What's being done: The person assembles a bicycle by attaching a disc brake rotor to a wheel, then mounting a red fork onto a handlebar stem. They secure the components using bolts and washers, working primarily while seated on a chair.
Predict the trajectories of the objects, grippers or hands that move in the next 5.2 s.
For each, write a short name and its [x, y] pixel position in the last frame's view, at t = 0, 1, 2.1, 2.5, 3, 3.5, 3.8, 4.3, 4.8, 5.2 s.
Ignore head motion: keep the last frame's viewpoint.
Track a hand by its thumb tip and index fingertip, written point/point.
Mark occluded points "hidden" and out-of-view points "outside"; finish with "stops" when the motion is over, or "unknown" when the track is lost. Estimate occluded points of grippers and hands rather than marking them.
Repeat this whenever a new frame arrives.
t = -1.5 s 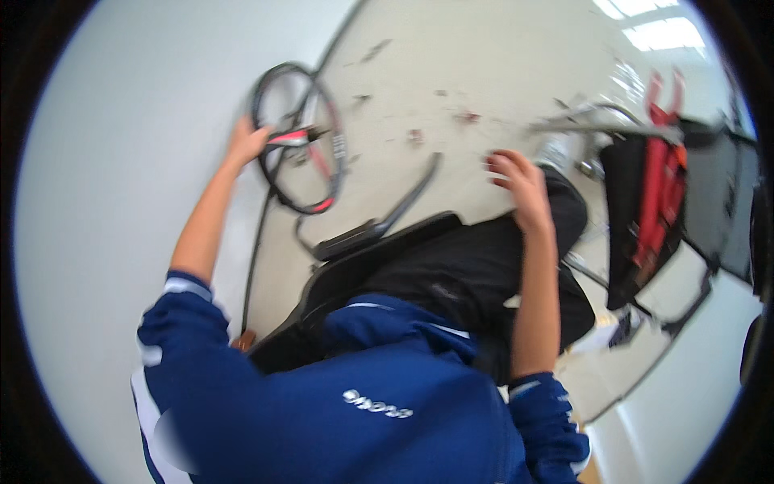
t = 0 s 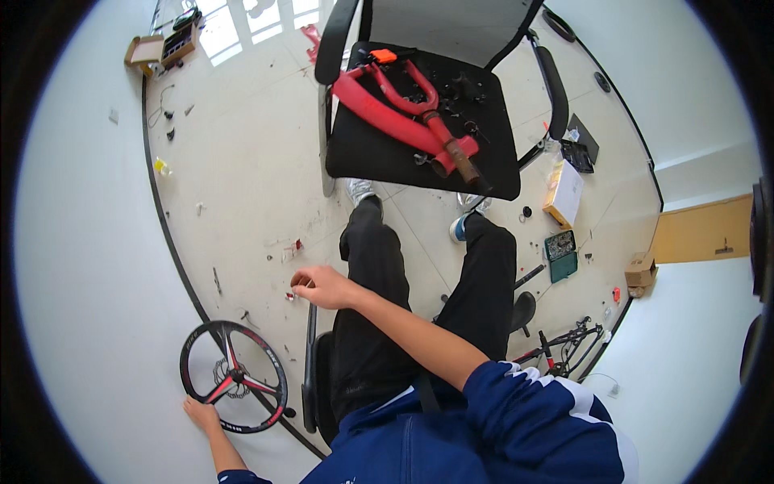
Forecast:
black and red three-spoke wheel: [235, 376] [236, 370] [236, 370] [236, 370] [236, 370] [248, 370] [249, 369] [236, 354] [256, 319] [254, 327]
red bicycle fork: [429, 116] [428, 112] [342, 264] [318, 279] [306, 271] [320, 285] stops
left hand: [200, 405]/[191, 397] [338, 237]/[335, 222] [320, 275]/[309, 286] [311, 290]/[305, 297] [233, 357]/[217, 356] [250, 421]/[245, 433] [244, 413]/[243, 419] [229, 380]/[228, 386] [256, 310]/[251, 313] [314, 318]/[323, 322]
right hand: [296, 290]/[295, 286] [445, 152]/[446, 155] [465, 238]/[434, 236] [460, 192]/[450, 181] [339, 213]/[344, 228] [332, 234]/[341, 245] [330, 241]/[342, 252] [323, 249]/[335, 257] [322, 255]/[332, 260] [323, 263]/[334, 268]

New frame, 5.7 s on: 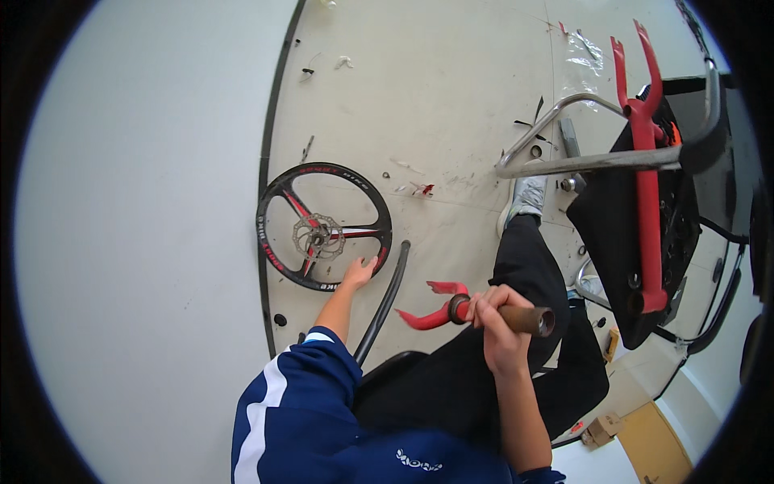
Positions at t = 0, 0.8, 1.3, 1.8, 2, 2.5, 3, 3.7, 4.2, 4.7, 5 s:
red bicycle fork: [460, 309] [453, 306] [625, 350] [615, 377] [616, 369] [600, 372] [598, 367] [599, 362] [538, 366] [552, 380] [555, 380]
red bicycle frame: [648, 206] [648, 206] [648, 206] [633, 208] [632, 201] [704, 153] [720, 207] [682, 287] [639, 268] [640, 258] [638, 259]
left hand: [376, 257]/[362, 258] [383, 241]/[374, 236] [606, 292]/[608, 271] [620, 289]/[648, 274] [625, 280]/[651, 270] [718, 223]/[739, 215] [739, 278]/[753, 277] [669, 364]/[680, 359] [612, 381]/[617, 377] [653, 326]/[646, 312] [646, 301]/[628, 285]
right hand: [479, 305]/[486, 318] [469, 287]/[472, 302] [653, 332]/[646, 344] [633, 382]/[626, 388] [634, 367]/[627, 373] [628, 362]/[620, 366] [626, 356]/[619, 363] [626, 350]/[621, 357] [610, 354]/[611, 338] [618, 373]/[608, 361] [620, 374]/[607, 362]

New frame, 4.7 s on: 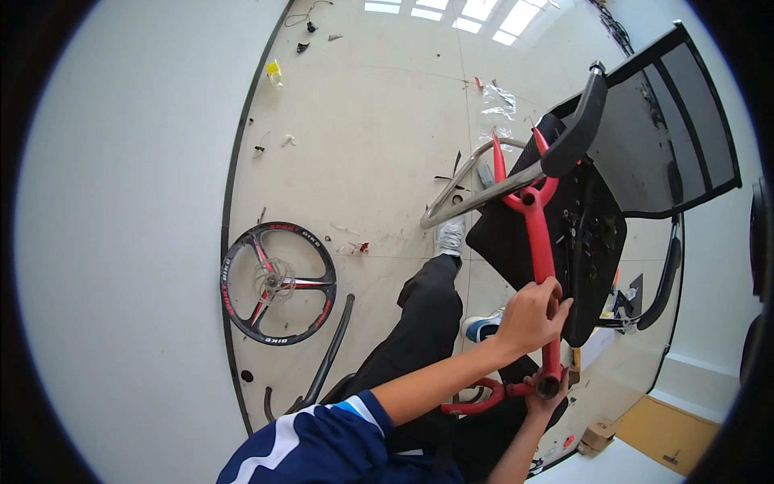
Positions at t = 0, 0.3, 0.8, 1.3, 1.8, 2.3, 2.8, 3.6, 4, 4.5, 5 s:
red bicycle fork: [504, 391] [510, 392] [497, 394] [541, 399] [559, 468] outside [579, 478] [625, 463] [658, 464] [695, 431] hidden
red bicycle frame: [542, 260] [546, 262] [604, 292] [657, 326] [690, 339] [685, 391] [658, 412] [651, 367] [655, 363] [696, 320] [695, 267]
left hand: [570, 311]/[558, 301] [562, 295]/[543, 287] [602, 334]/[595, 304] [674, 363]/[684, 329] unknown
right hand: [570, 370]/[555, 362] [574, 371]/[558, 364] [562, 387]/[549, 374] [594, 409]/[587, 390] [615, 433]/[614, 418] [640, 465]/[649, 430] [674, 439]/[658, 425] [701, 430]/[693, 413] unknown

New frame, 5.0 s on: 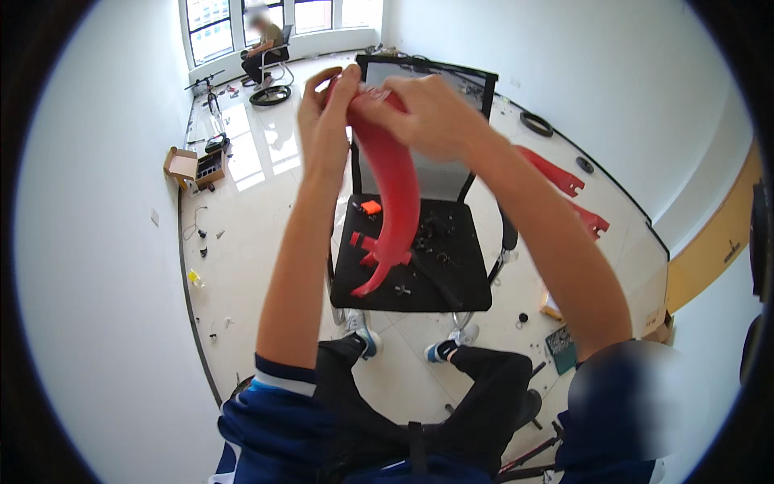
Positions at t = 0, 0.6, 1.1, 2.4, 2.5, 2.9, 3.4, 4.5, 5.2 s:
red bicycle fork: [544, 181] [322, 132] [292, 124] [464, 137] [470, 136] [461, 150] [494, 171] [443, 146] [464, 164]
red bicycle frame: [398, 194] [295, 207] [287, 208] [385, 191] [390, 190] [384, 196] [415, 211] [415, 208] [422, 218]
left hand: [353, 74]/[351, 75] [207, 126]/[216, 128] [197, 137]/[202, 140] [346, 114]/[362, 122] [352, 115]/[367, 122] [336, 118]/[355, 124] [388, 135]/[395, 139] [382, 134]/[384, 141] [411, 145]/[409, 147]
right hand: [360, 111]/[382, 102] [224, 161]/[234, 138] [200, 162]/[200, 141] [456, 134]/[441, 131] [463, 135]/[446, 132] [484, 161]/[459, 133] [512, 163]/[481, 151] [592, 249]/[577, 228] [498, 197]/[505, 168]

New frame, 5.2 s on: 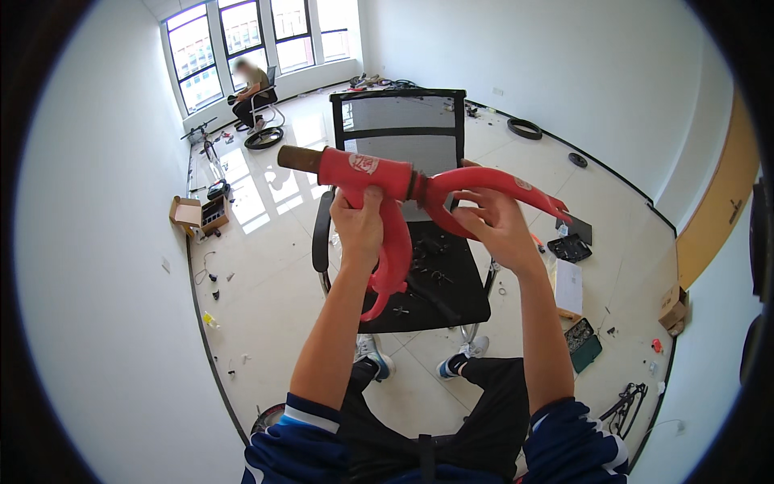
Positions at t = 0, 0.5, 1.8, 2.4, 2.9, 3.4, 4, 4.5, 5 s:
red bicycle fork: [423, 188] [431, 191] [420, 132] [378, 248] [345, 276] [355, 287] [350, 306] [358, 305] [364, 320]
red bicycle frame: [394, 242] [399, 245] [383, 216] [339, 295] [336, 322] [347, 314] [342, 333] [354, 323] [363, 338]
left hand: [373, 180]/[375, 181] [380, 184]/[384, 181] [264, 103]/[271, 95] [309, 198]/[307, 209] [297, 269]/[302, 278] [325, 310]/[323, 312] [327, 340]/[319, 334] [362, 341]/[361, 332] [374, 357]/[373, 359]
right hand: [458, 212]/[463, 184] [433, 204]/[430, 173] [486, 300]/[492, 274] [477, 341]/[481, 323] [481, 352]/[485, 339] [457, 307]/[459, 298] [442, 275]/[444, 273] [443, 278]/[446, 271] [442, 284]/[447, 275]

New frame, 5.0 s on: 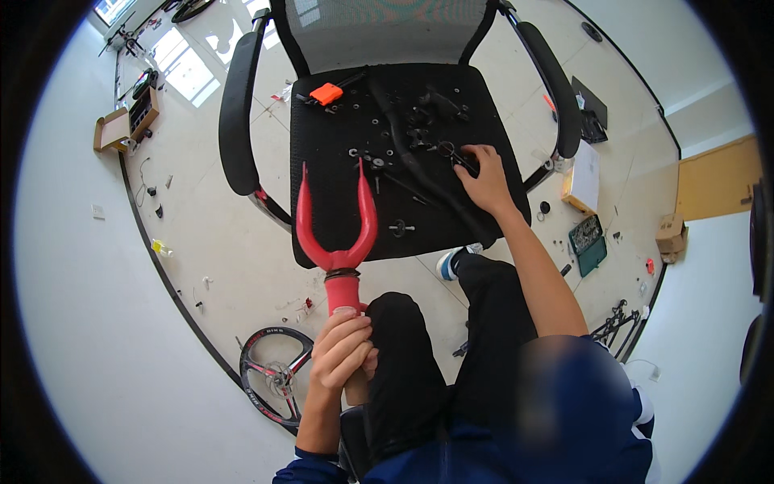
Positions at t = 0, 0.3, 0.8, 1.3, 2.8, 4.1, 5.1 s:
red bicycle fork: [341, 269] [334, 278] [325, 284] [325, 266] [327, 255] [313, 271] [310, 287]
red bicycle frame: [346, 305] [342, 315] [333, 319] [332, 301] [334, 287] [315, 311] [312, 320]
black handlebar stem: [441, 104] [441, 104] [441, 104] [441, 104] [444, 101] [325, 346] [316, 349]
black brake caliper: [377, 162] [377, 162] [377, 162] [336, 149] [372, 143] stops
left hand: [371, 340]/[369, 341] [370, 352]/[367, 352] [363, 357]/[361, 356] [356, 339]/[356, 339] [362, 323]/[348, 311] [315, 365]/[307, 342] [310, 369]/[302, 349]
right hand: [456, 168]/[462, 153] [418, 184]/[426, 171] [426, 149]/[428, 121] [362, 175]/[366, 160] [437, 111]/[452, 89] [329, 379]/[335, 342] [319, 381]/[327, 344]

